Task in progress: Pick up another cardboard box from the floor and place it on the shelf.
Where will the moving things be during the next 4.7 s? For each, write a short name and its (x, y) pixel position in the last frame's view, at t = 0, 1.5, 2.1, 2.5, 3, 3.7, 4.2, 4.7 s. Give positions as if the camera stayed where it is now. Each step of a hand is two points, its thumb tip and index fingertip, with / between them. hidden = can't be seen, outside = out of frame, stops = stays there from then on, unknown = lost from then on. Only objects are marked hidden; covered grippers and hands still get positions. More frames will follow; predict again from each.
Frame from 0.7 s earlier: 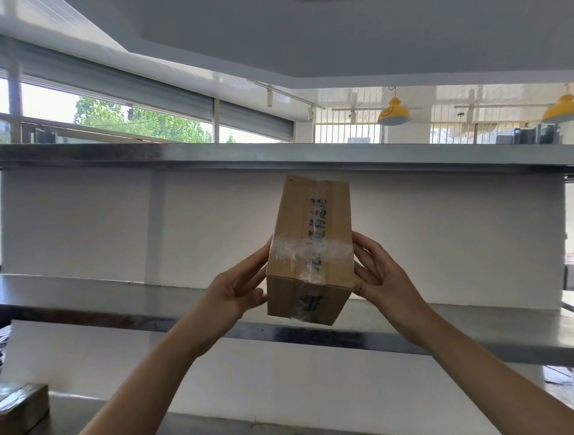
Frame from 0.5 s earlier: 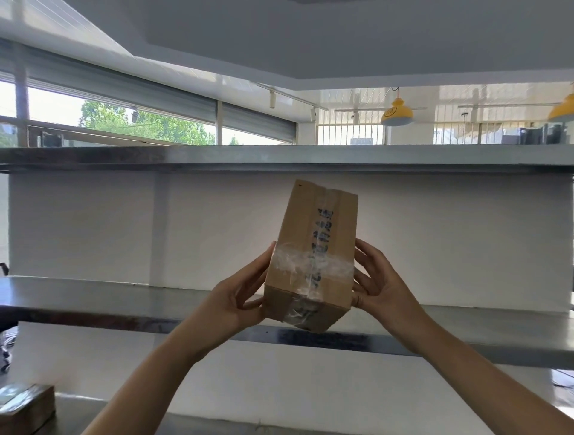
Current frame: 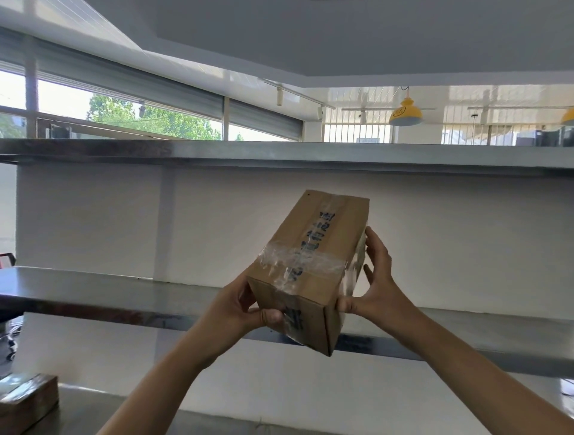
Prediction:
brown cardboard box with green note: (310, 269) (334, 259) (321, 274) (313, 275) (319, 279) (348, 279) (308, 350) (96, 397)
left hand: (279, 317)/(279, 278) (295, 324)/(271, 251) (278, 303)/(269, 264) (267, 286)/(238, 259) (278, 285)/(260, 251) (286, 290)/(290, 264) (239, 389)/(258, 362) outside
right hand: (337, 310)/(362, 226) (357, 276)/(412, 217) (373, 249)/(386, 253) (373, 262)/(369, 253) (370, 260)/(362, 246) (414, 268)/(390, 247) (382, 340)/(355, 304) (200, 370)/(175, 329)

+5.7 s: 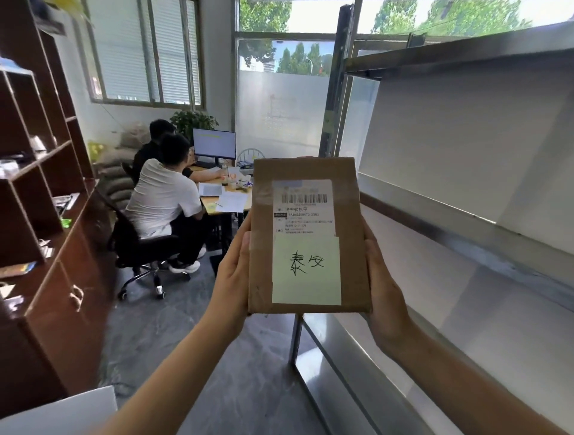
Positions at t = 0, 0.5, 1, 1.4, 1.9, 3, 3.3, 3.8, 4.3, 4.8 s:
brown cardboard box with green note: (308, 236) (293, 200) (286, 181) (271, 169) (291, 171) (297, 172) (300, 166) (333, 152) (359, 153) (365, 164)

